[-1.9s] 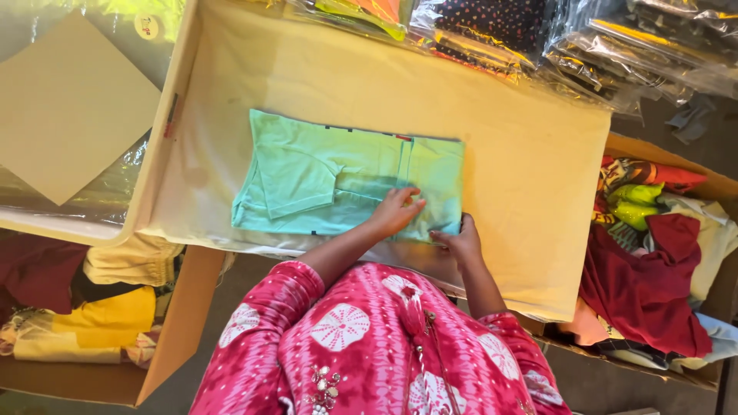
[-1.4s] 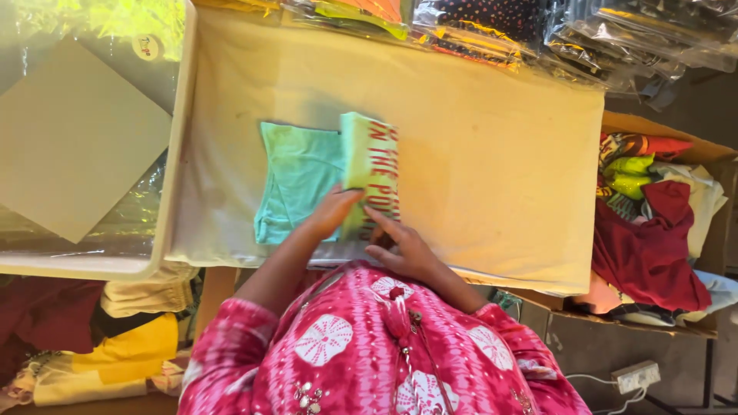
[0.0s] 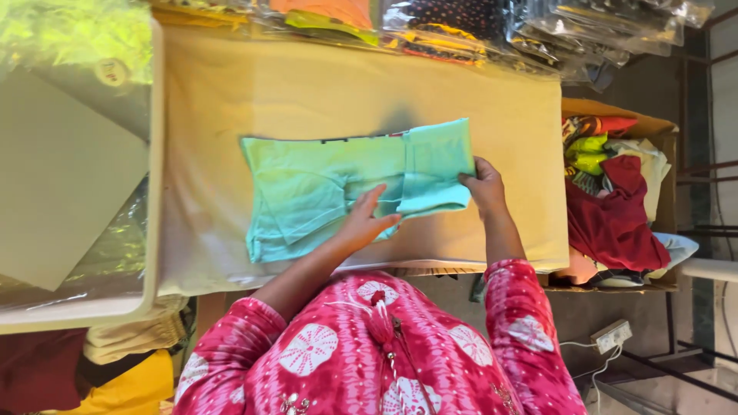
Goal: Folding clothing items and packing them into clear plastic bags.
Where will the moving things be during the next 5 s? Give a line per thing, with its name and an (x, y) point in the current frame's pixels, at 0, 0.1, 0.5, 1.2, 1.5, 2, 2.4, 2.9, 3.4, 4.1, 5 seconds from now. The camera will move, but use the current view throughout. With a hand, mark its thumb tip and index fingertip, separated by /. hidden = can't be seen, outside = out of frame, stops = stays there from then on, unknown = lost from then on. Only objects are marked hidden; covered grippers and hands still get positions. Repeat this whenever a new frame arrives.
mint green printed T-shirt: (357, 190) (350, 190) (344, 193) (335, 203) (332, 203) (332, 204) (332, 204) (332, 204) (346, 208) (330, 198) (329, 201)
left hand: (398, 219)/(386, 185) (399, 221)/(386, 190) (397, 220)/(383, 198) (418, 197)/(404, 182) (397, 216)/(364, 181) (391, 229)/(385, 194) (383, 189)/(357, 175) (396, 184)/(388, 155) (428, 194)/(412, 173) (313, 212)/(307, 181) (308, 166)/(297, 171)
right hand: (459, 175)/(460, 158) (467, 180)/(470, 162) (439, 215)/(458, 201) (443, 222)/(457, 203) (437, 225)/(453, 202) (393, 211)/(398, 179) (398, 207)/(410, 174) (417, 229)/(430, 200) (426, 225)/(433, 200) (357, 243)/(355, 233) (365, 229)/(366, 221)

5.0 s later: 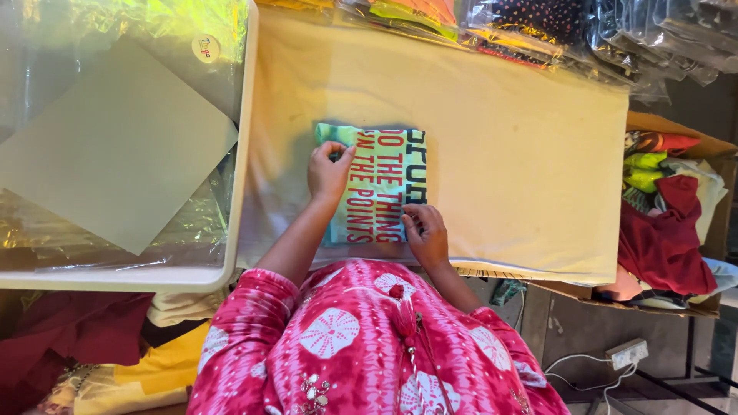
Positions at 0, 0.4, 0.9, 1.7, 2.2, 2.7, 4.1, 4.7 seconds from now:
mint green printed T-shirt: (371, 184) (367, 180) (361, 195) (366, 196) (362, 186) (423, 194) (431, 168) (453, 169)
beige cardboard sheet: (121, 144) (121, 144) (121, 144) (121, 144) (121, 144) (121, 144) (121, 144) (141, 137)
left hand: (352, 148)/(341, 152) (346, 130)/(317, 124) (320, 141)/(315, 140) (348, 175)/(345, 148) (378, 219)/(383, 188) (392, 183)/(403, 175) (427, 232)/(426, 216) (170, 186)/(111, 166)
right hand: (404, 216)/(406, 209) (405, 218)/(407, 206) (414, 212)/(418, 196) (401, 169)/(426, 153) (410, 187)/(396, 184) (449, 211)/(436, 186) (415, 188)/(429, 181) (442, 201)/(446, 169)

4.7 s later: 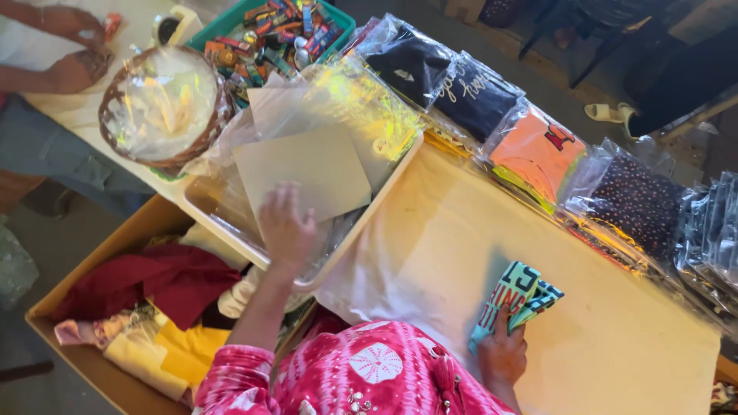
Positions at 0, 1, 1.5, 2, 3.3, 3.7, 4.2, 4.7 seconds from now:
mint green printed T-shirt: (513, 302) (504, 312) (498, 318) (506, 314) (599, 396) (580, 357) (544, 329) (547, 337)
clear plastic bag: hidden (297, 149) (307, 118) (309, 59) (584, 301) (393, 245) (424, 258) (453, 248)
left hand: (313, 212)/(294, 184) (323, 79)/(317, 67) (330, 69)/(325, 68) (406, 127)/(406, 115) (535, 254)/(589, 276) (355, 225)/(330, 212) (469, 320)/(456, 277) (452, 306)/(472, 288)
right hand: (493, 333)/(505, 305) (465, 330)/(495, 315) (464, 335)/(494, 319) (471, 333)/(500, 316) (570, 413)/(605, 410) (554, 382)/(582, 363) (526, 360)/(545, 333) (527, 371)/(544, 344)

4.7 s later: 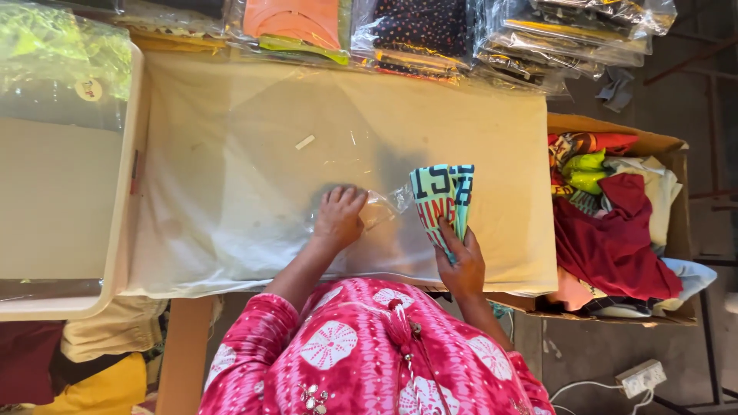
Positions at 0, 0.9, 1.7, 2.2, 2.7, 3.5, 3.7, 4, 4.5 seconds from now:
mint green printed T-shirt: (443, 210) (410, 219) (400, 192) (404, 196) (412, 196) (414, 197) (410, 198) (411, 200) (412, 166)
clear plastic bag: (329, 161) (366, 171) (401, 187) (401, 188) (412, 187) (411, 194) (410, 195) (411, 206) (409, 190)
left hand: (356, 219)/(365, 191) (390, 223)/(396, 205) (364, 240)/(339, 194) (359, 249)/(342, 210) (366, 255)/(357, 218) (364, 260)/(358, 222) (364, 267)/(358, 228) (362, 264)/(355, 220) (360, 269)/(353, 220)
right hand: (437, 248)/(441, 219) (416, 253)/(409, 234) (406, 212)/(431, 187) (370, 244)/(366, 220) (400, 217)/(415, 185) (370, 206)/(376, 179) (377, 212)/(380, 186) (393, 231)/(417, 202) (392, 194)/(417, 167)

